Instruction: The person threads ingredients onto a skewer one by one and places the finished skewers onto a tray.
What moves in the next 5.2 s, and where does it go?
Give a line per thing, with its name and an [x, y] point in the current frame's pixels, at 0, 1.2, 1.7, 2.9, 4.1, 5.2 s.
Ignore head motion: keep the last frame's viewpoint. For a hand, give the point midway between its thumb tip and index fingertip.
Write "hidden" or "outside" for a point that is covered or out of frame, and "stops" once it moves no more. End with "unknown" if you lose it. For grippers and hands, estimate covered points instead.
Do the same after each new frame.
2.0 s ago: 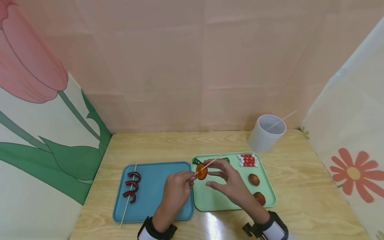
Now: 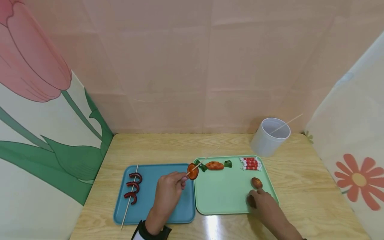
brown toy mushroom: [193, 171] [197, 179] [196, 179] [200, 178] [184, 174] [182, 175]
brown toy mushroom: [252, 199] [241, 156] [241, 156] [224, 166] [197, 166] [195, 166]
wooden skewer: [195, 168] [213, 169] [212, 169] [216, 168] [190, 169] [188, 170]
left hand: [196, 177] [202, 184] [200, 183] [202, 181] [185, 178] [185, 179]
right hand: [259, 202] [251, 157] [250, 157] [231, 166] [256, 186] [258, 182]

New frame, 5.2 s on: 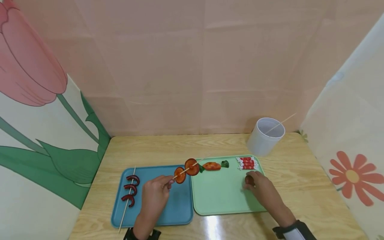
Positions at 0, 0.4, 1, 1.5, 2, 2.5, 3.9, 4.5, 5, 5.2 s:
brown toy mushroom: [179, 175] [185, 178] [189, 180] [190, 180] [191, 179] [194, 180] [144, 198] stops
brown toy mushroom: [192, 167] [198, 171] [203, 173] [203, 173] [205, 173] [208, 174] [147, 186] stops
brown toy mushroom: [249, 179] [239, 166] [237, 159] [234, 160] [230, 163] [225, 167] [150, 175] stops
wooden skewer: [185, 171] [196, 172] [207, 171] [206, 172] [209, 172] [211, 172] [146, 187] [146, 188] [148, 193] [148, 193]
left hand: [182, 180] [185, 181] [191, 183] [190, 182] [191, 182] [194, 182] [153, 208] [154, 211] [151, 198] [157, 191]
right hand: [254, 181] [248, 163] [248, 155] [246, 154] [241, 158] [236, 162] [244, 172] [285, 141] [283, 131] [295, 124]

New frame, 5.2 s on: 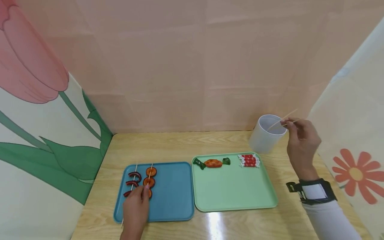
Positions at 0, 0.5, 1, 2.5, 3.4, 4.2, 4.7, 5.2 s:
wooden skewer: [281, 121] [239, 161] [227, 171] [196, 175] [202, 174] [203, 174] [201, 172] [210, 165]
green pepper piece: [226, 161] [226, 161] [226, 161] [227, 152] [224, 156] [224, 156] [219, 158] [202, 176]
left hand: [159, 187] [211, 181] [223, 190] [198, 190] [200, 191] [199, 191] [197, 189] [200, 186]
right hand: [297, 121] [263, 152] [242, 164] [234, 153] [233, 158] [233, 159] [228, 159] [213, 173]

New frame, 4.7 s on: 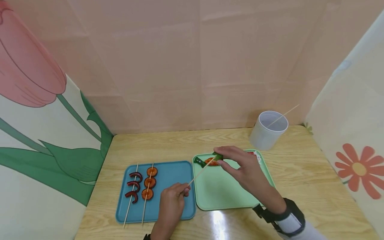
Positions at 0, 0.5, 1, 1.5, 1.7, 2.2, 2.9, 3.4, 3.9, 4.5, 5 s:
wooden skewer: [200, 171] [209, 164] [209, 163] [189, 167] [190, 169] [192, 168] [198, 166] [201, 169] [201, 169] [202, 166] [201, 162]
green pepper piece: [218, 157] [202, 174] [198, 177] [183, 179] [183, 182] [185, 182] [188, 182] [192, 184] [192, 182] [194, 178] [194, 173]
orange toy chicken wing: [212, 162] [212, 162] [212, 162] [212, 162] [210, 161] [209, 160] [219, 144] [221, 139] [221, 139] [221, 139] [209, 149]
right hand: [226, 158] [212, 172] [206, 178] [220, 171] [223, 164] [224, 162] [229, 143] [232, 137] [231, 138] [229, 141] [216, 152]

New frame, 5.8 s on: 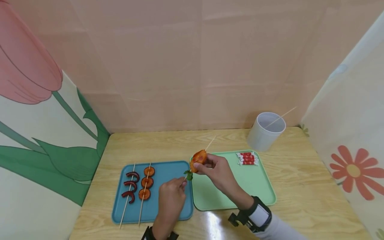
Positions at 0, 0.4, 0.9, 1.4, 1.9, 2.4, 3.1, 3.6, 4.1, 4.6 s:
wooden skewer: [199, 160] [197, 158] [187, 162] [185, 163] [187, 165] [188, 167] [190, 167] [191, 166] [190, 164] [166, 170]
green pepper piece: [188, 175] [187, 172] [178, 176] [177, 178] [178, 180] [178, 181] [181, 180] [181, 177] [180, 176] [162, 183]
orange toy chicken wing: [198, 161] [197, 157] [187, 162] [185, 163] [187, 165] [188, 167] [191, 167] [191, 165] [191, 163] [166, 170]
green pepper piece: hidden hidden [197, 161] [197, 161] [201, 147] [204, 142] [205, 144] [203, 148] [199, 150] [170, 158]
left hand: [195, 182] [194, 178] [186, 182] [185, 183] [185, 186] [185, 188] [188, 186] [186, 185] [183, 184] [171, 192]
right hand: [204, 162] [205, 162] [207, 163] [207, 162] [211, 149] [214, 144] [214, 146] [213, 149] [208, 152] [251, 131]

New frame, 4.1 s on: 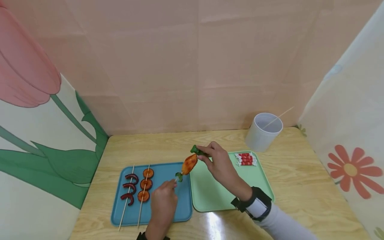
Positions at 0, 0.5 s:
wooden skewer: [189, 165] [165, 171]
green pepper piece: [179, 177] [161, 184]
orange toy chicken wing: [190, 164] [165, 171]
green pepper piece: [197, 151] [169, 159]
left hand: [182, 185] [170, 193]
right hand: [207, 153] [249, 131]

